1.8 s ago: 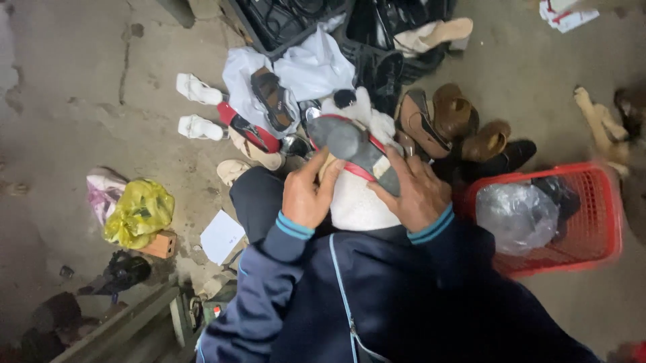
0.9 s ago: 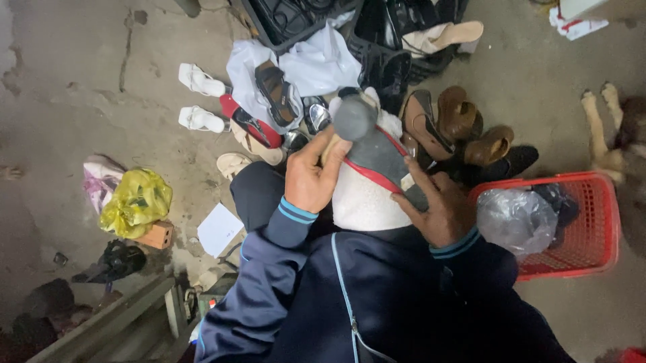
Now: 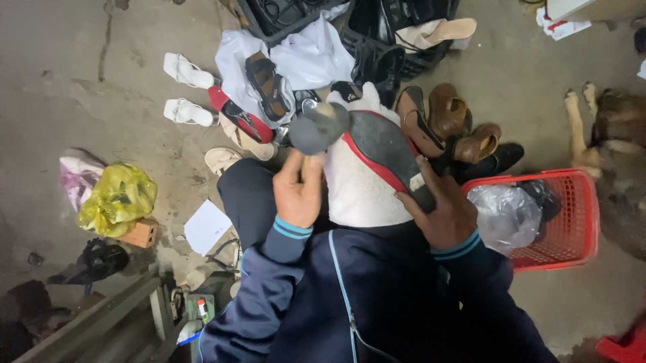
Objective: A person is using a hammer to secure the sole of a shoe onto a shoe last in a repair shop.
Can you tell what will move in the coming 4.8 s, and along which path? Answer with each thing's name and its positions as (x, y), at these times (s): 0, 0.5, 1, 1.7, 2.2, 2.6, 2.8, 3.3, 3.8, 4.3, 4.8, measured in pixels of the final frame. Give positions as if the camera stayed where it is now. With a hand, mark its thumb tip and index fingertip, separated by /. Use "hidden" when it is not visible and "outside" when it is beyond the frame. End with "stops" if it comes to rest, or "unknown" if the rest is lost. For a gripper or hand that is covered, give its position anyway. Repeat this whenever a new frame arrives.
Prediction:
rubber mallet with wooden handle: (318, 134) (312, 149) (254, 175) (301, 169) (317, 161) (311, 154) (310, 146) (313, 151) (299, 107) (309, 92) (306, 114)
red flat shoe with black sole: (389, 154) (344, 125) (283, 138) (308, 135) (325, 124) (315, 112) (320, 116) (319, 115) (333, 114) (337, 112) (336, 109)
left hand: (316, 151)/(323, 160) (312, 170)/(309, 153) (257, 188)/(252, 173) (303, 189)/(305, 186) (321, 178)/(324, 190) (315, 176)/(319, 188) (314, 167)/(315, 186) (292, 178)/(291, 197) (297, 127)/(297, 147) (312, 108)/(306, 107) (308, 144)/(307, 150)
right hand: (398, 198)/(420, 158) (353, 163)/(366, 121) (298, 170)/(303, 126) (330, 169)/(335, 126) (346, 147)/(361, 130) (347, 128)/(355, 124) (354, 115)/(356, 115) (353, 113)/(362, 132) (350, 105)/(360, 122) (352, 102)/(366, 120) (344, 108)/(359, 111)

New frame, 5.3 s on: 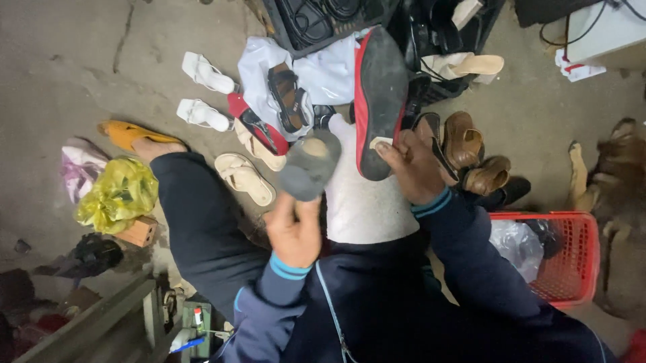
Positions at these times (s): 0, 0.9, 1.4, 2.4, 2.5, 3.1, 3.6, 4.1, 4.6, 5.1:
rubber mallet with wooden handle: (309, 169) (346, 203) (354, 194) (345, 189) (351, 189) (311, 172) (331, 169) (338, 165) (344, 147) (332, 138)
red flat shoe with black sole: (381, 101) (377, 106) (391, 111) (408, 145) (405, 150) (361, 176) (372, 183) (371, 184) (376, 174) (372, 171)
left hand: (308, 195)/(308, 187) (335, 220)/(332, 202) (343, 213)/(339, 188) (336, 205)/(329, 183) (337, 206)/(332, 183) (308, 195)/(306, 178) (323, 193)/(329, 191) (331, 181)/(321, 166) (331, 168)/(324, 155) (323, 160)/(328, 154)
right hand: (377, 144)/(393, 154) (376, 145)/(390, 155) (393, 136)/(393, 164) (394, 158)/(389, 195) (393, 179)/(390, 196) (361, 167)/(361, 145) (372, 172)/(368, 146) (367, 173)/(366, 146) (377, 164)/(377, 138) (371, 167)/(369, 141)

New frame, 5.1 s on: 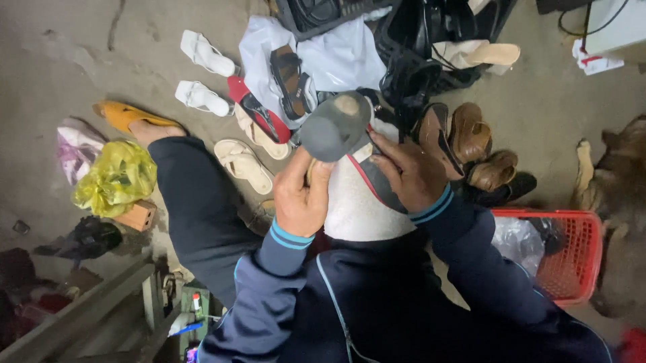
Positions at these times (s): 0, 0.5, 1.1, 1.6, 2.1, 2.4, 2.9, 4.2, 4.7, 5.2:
rubber mallet with wooden handle: (334, 132) (315, 133) (315, 145) (324, 148) (331, 155) (315, 139) (308, 145) (355, 181) (352, 184) (335, 178)
red flat shoe with black sole: (376, 166) (371, 162) (371, 154) (370, 153) (376, 153) (373, 146) (368, 129) (382, 112) (401, 117) (411, 114)
left hand: (325, 155)/(330, 149) (314, 156)/(311, 146) (316, 173)/(320, 182) (322, 169)/(326, 175) (328, 172)/(329, 160) (311, 162)/(314, 151) (316, 174)/(322, 177) (351, 202)/(343, 184) (347, 201)/(341, 179) (327, 203)/(333, 203)
right hand: (375, 163)/(373, 135) (373, 153)/(373, 128) (370, 144)/(369, 121) (366, 133)/(368, 111) (371, 152)/(372, 115) (362, 141)/(368, 108) (367, 121)/(378, 94) (390, 104)/(409, 85) (398, 120)/(402, 102) (404, 123)/(412, 110)

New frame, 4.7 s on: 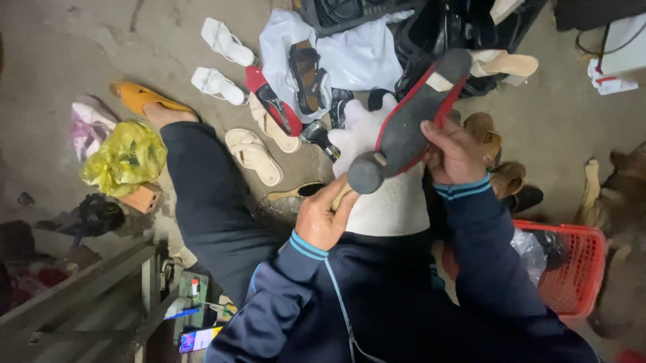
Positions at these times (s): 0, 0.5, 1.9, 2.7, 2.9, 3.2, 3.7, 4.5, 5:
rubber mallet with wooden handle: (365, 176) (347, 170) (350, 165) (351, 173) (355, 164) (354, 160) (317, 129) (362, 160) (371, 166)
red flat shoe with black sole: (419, 114) (430, 112) (404, 147) (380, 148) (377, 144) (376, 148) (357, 142) stops
left hand: (359, 193)/(354, 171) (338, 194)/(344, 194) (347, 189)/(345, 187) (339, 190)/(341, 185) (347, 185)/(349, 178) (345, 181)/(346, 163) (313, 156)/(318, 140) (351, 182)/(353, 176) (353, 189)/(353, 195)
right hand: (416, 116)/(421, 99) (422, 120)/(431, 108) (439, 134)/(467, 125) (397, 143)/(430, 134) (396, 146)/(421, 133) (396, 149)/(424, 134) (374, 164)/(403, 126) (374, 164)/(396, 128) (380, 163)/(396, 130)

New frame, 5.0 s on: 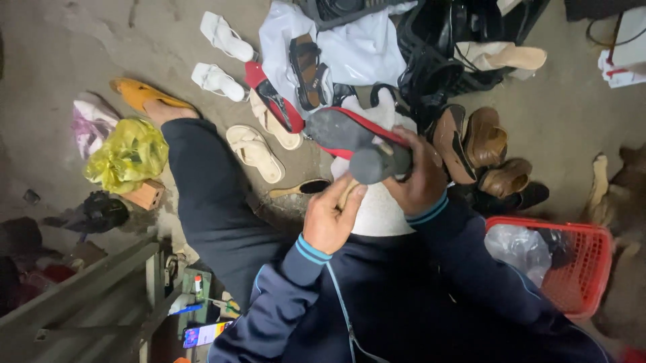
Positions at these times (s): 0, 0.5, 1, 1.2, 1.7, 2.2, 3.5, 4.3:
rubber mallet with wooden handle: (371, 166) (377, 187) (379, 184) (378, 180) (368, 177) (319, 152) (340, 165) (376, 184)
red flat shoe with black sole: (355, 138) (358, 133) (358, 129) (355, 130) (386, 150) (384, 108) (380, 113) (382, 104)
left hand: (354, 190)/(353, 196) (362, 205)/(362, 185) (363, 205)/(363, 181) (369, 203)/(364, 182) (357, 199)/(353, 178) (324, 175)/(326, 170) (336, 188)/(336, 192) (363, 200)/(360, 183)
right hand: (381, 162)/(398, 129) (380, 159)/(402, 136) (380, 159)/(409, 128) (372, 159)/(399, 134) (417, 171)/(422, 148) (374, 94)/(384, 99) (374, 94)/(386, 99) (381, 90)/(393, 96)

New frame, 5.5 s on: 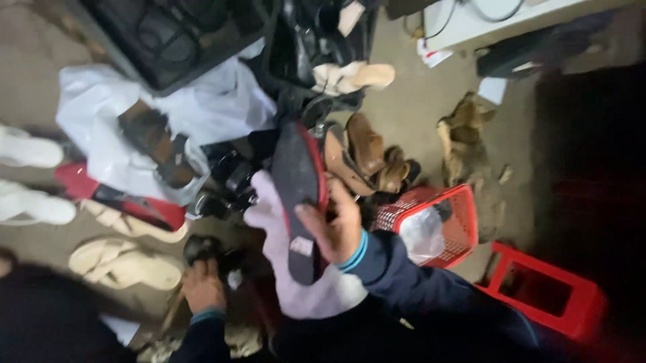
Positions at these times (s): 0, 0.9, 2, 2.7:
red flat shoe with black sole: (301, 200) (290, 192) (307, 191) (332, 213)
left hand: (213, 272)/(209, 254) (244, 323)/(229, 316) (221, 328)/(208, 322) (227, 287)/(209, 290)
right hand: (303, 204)/(309, 185) (292, 206)/(304, 197) (299, 207)/(316, 199) (324, 223)/(342, 229)

